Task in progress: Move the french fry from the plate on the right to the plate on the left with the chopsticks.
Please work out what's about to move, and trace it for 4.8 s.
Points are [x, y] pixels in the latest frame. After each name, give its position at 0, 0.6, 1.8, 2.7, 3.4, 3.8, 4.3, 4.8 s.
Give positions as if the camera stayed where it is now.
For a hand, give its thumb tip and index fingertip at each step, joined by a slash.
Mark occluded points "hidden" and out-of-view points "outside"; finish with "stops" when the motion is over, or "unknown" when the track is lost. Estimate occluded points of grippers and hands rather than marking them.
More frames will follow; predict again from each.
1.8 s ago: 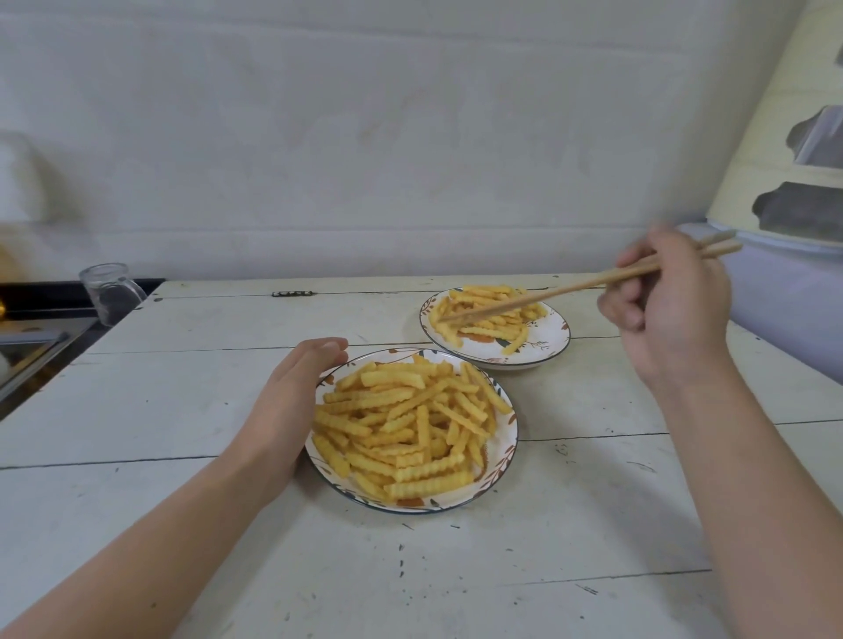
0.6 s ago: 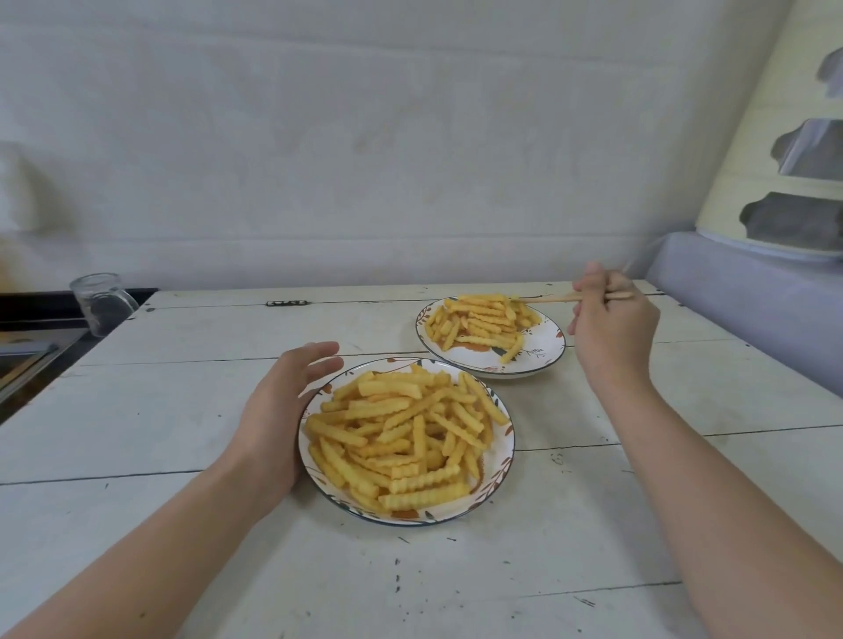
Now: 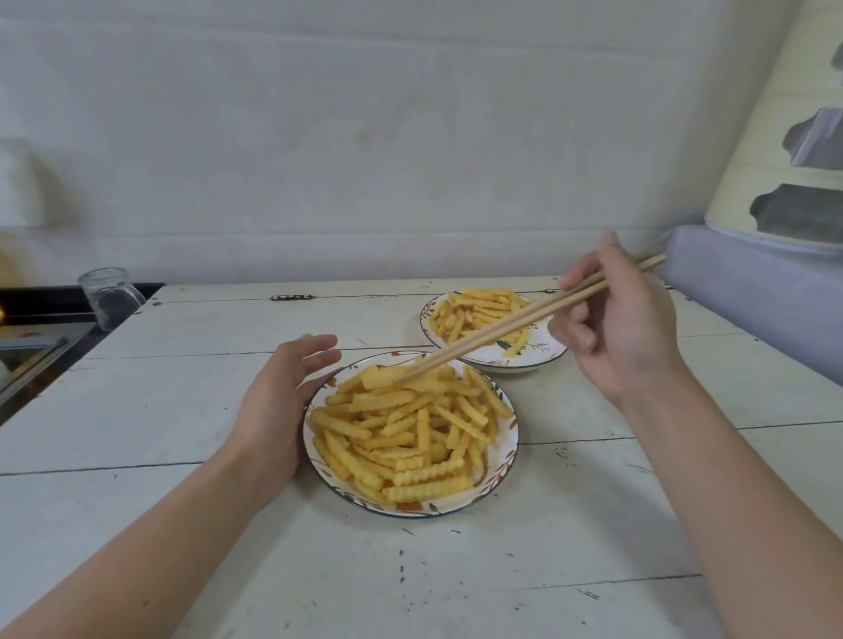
pair of wooden chopsticks: [529, 318] [589, 282] [585, 304] [595, 299] [535, 326] [572, 278] [524, 311] [581, 299]
large floral plate heaped with fries: [411, 433] [411, 433] [411, 433] [411, 433] [411, 433] [411, 433] [436, 452] [436, 452]
crinkle-cut french fry: [387, 375] [394, 480] stops
crinkle-cut french fry: hidden hidden [452, 369] [446, 462] stops
crinkle-cut french fry: [516, 344] [516, 344] [516, 344] [532, 348] [391, 406] [404, 445] stops
crinkle-cut french fry: hidden hidden hidden hidden hidden hidden [456, 329] [451, 352]
left hand: [310, 342]/[339, 339] [313, 346]/[344, 342] [317, 345]/[347, 342] [318, 348]/[348, 342] [318, 347]/[347, 344] [321, 345]/[350, 341] [330, 350]/[354, 342] [325, 353]/[353, 343]
right hand: [602, 235]/[573, 286] [629, 241]/[596, 277] [663, 221]/[636, 272] [623, 237]/[607, 298] [581, 245]/[568, 297] [621, 238]/[588, 276] [542, 267]/[517, 306] [657, 226]/[617, 276]

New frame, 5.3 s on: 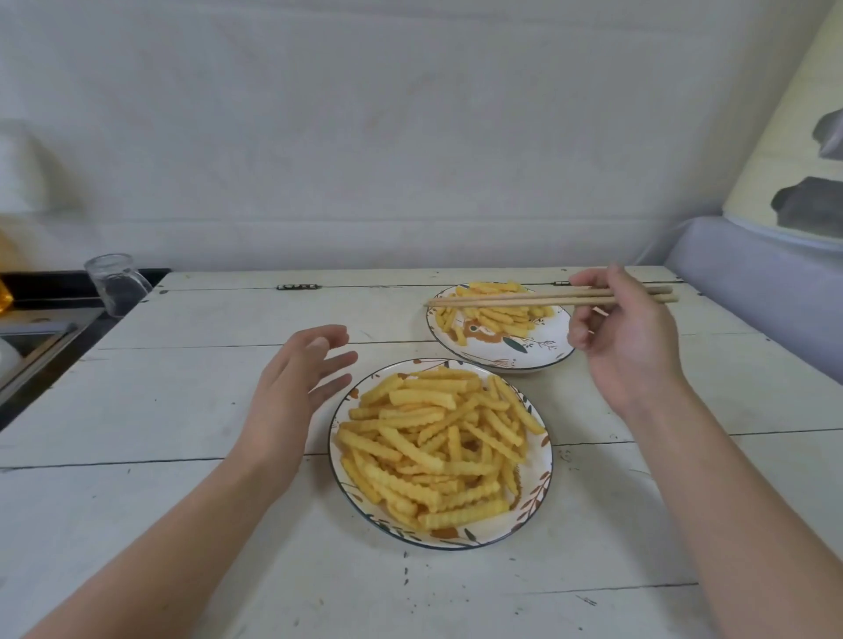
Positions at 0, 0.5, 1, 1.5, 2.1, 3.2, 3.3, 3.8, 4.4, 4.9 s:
pair of wooden chopsticks: [551, 298] [564, 304] [597, 297] [630, 235] [583, 282] [570, 338] [569, 340] [601, 302] [581, 340] [611, 280]
crinkle-cut french fry: hidden [459, 330] [466, 342] [453, 371] stops
crinkle-cut french fry: hidden hidden hidden hidden hidden hidden hidden [515, 335] [485, 422] [466, 434]
left hand: [316, 345]/[342, 336] [338, 351]/[363, 348] [327, 353]/[354, 355] [341, 331]/[364, 340] [345, 334]/[379, 337] stops
right hand: [602, 268]/[575, 287] [612, 257]/[568, 293] [663, 228]/[610, 281] [682, 174]/[644, 217] [609, 250]/[578, 274] [625, 244]/[600, 298] [629, 243]/[607, 293] [643, 242]/[606, 286] [642, 236]/[621, 290] [659, 236]/[621, 271]

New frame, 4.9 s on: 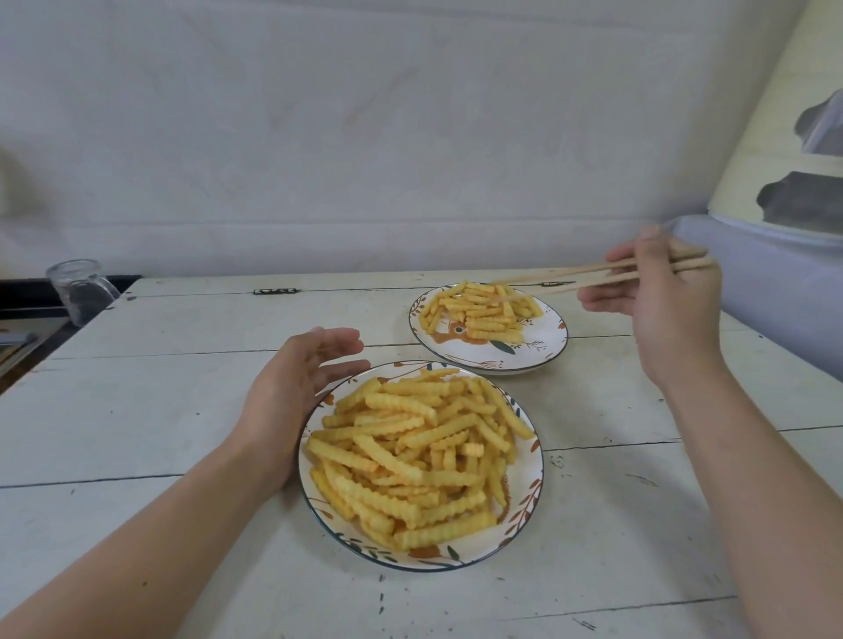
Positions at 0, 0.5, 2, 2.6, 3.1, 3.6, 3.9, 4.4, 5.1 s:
pair of wooden chopsticks: [599, 273] [580, 294] [585, 285] [560, 329] [608, 279] [596, 295] [605, 314] [596, 337] [568, 286]
crinkle-cut french fry: [506, 302] [506, 302] [506, 298] [419, 437] [427, 423] stops
crinkle-cut french fry: hidden hidden [497, 343] [497, 343] [497, 343] [506, 341] [498, 398] [513, 491] [513, 491]
right hand: [648, 224]/[609, 262] [614, 237]/[585, 278] [616, 246]/[588, 275] [633, 216]/[604, 274] [668, 213]/[619, 263] [653, 227]/[612, 279] [674, 218]/[647, 265] [642, 228]/[631, 281] [603, 244]/[567, 274]

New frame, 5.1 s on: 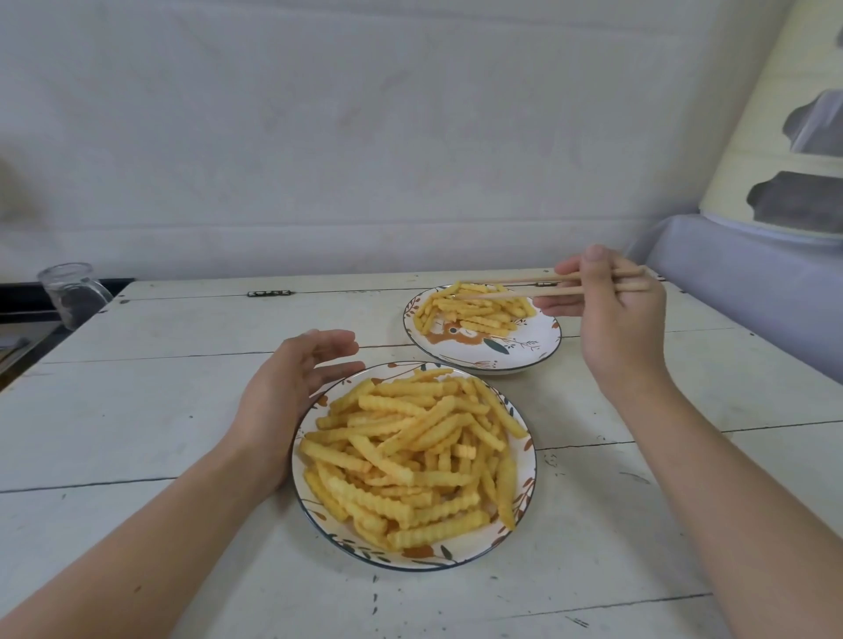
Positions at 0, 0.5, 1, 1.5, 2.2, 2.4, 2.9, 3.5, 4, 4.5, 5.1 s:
pair of wooden chopsticks: [560, 286] [524, 304] [564, 291] [554, 341] [550, 295] [522, 308] [546, 290] [520, 284] [550, 292] [562, 288] [570, 278]
crinkle-cut french fry: hidden hidden [444, 314] [437, 435] [437, 468] stops
crinkle-cut french fry: hidden hidden hidden hidden hidden hidden hidden hidden hidden [423, 335] [381, 377]
left hand: [319, 335]/[353, 340] [321, 340]/[354, 342] [321, 339]/[351, 341] [321, 337]/[352, 340] [316, 342]/[353, 343] [320, 337]/[353, 342] [320, 336]/[352, 341] [294, 334]/[337, 339] [303, 337]/[345, 341] stops
right hand: [594, 243]/[559, 274] [566, 256]/[536, 292] [634, 246]/[592, 280] [611, 231]/[597, 283] [594, 238]/[562, 281] [546, 256]/[526, 295] [611, 226]/[571, 274] [584, 234]/[552, 270] [573, 248]/[550, 283] [646, 213]/[595, 265] [616, 231]/[583, 266]

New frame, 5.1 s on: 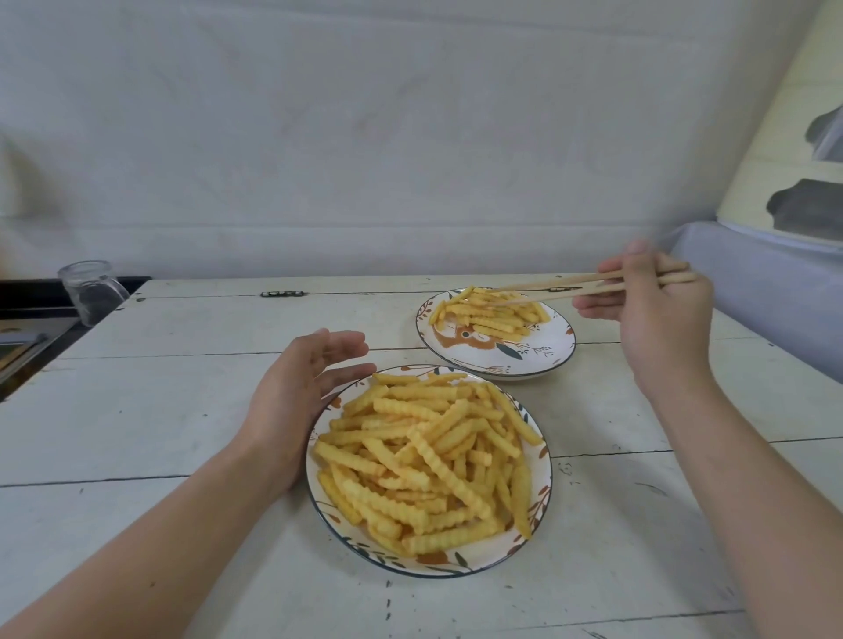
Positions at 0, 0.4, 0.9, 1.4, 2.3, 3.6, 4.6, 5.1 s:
pair of wooden chopsticks: [587, 285] [581, 287] [583, 289] [547, 300] [558, 287] [538, 305] [536, 301] [514, 311]
crinkle-cut french fry: hidden [487, 292] [481, 292] [481, 291] [476, 286] [404, 418] stops
crinkle-cut french fry: hidden hidden hidden hidden hidden hidden [461, 310] [381, 354]
right hand: [636, 237]/[602, 273] [621, 244]/[594, 276] [631, 249]/[590, 281] [619, 233]/[581, 275] [602, 258]/[571, 280] [585, 259]/[551, 291] [560, 260]/[543, 294] [603, 241]/[569, 283]

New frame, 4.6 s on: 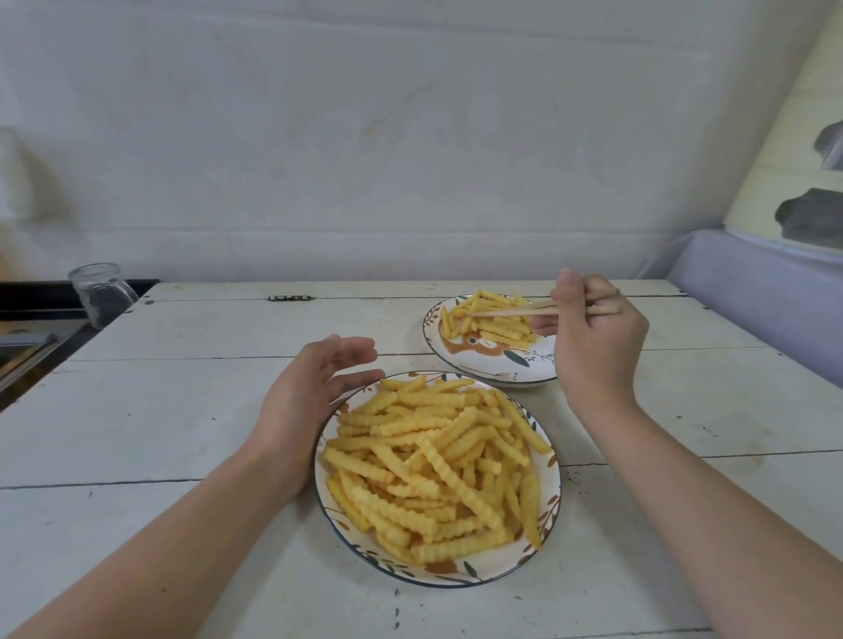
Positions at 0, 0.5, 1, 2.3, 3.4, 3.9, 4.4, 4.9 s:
pair of wooden chopsticks: [545, 308] [523, 318] [596, 286] [510, 347] [599, 310] [599, 311] [507, 352] [623, 301]
crinkle-cut french fry: [469, 316] [389, 360] [339, 438] stops
crinkle-cut french fry: hidden hidden hidden [368, 417] [350, 440] stops
crinkle-cut french fry: hidden hidden hidden hidden [496, 342] [494, 359] stops
crinkle-cut french fry: hidden hidden hidden hidden hidden [494, 345] [358, 430] [364, 432]
left hand: [333, 345]/[372, 351] [318, 335]/[360, 347] stops
right hand: [570, 268]/[552, 302] [613, 249]/[579, 291] [668, 242]/[625, 274] [592, 252]/[550, 306] [648, 248]/[615, 290] [671, 247]/[625, 292] [593, 252]/[552, 306] [682, 233]/[637, 283]

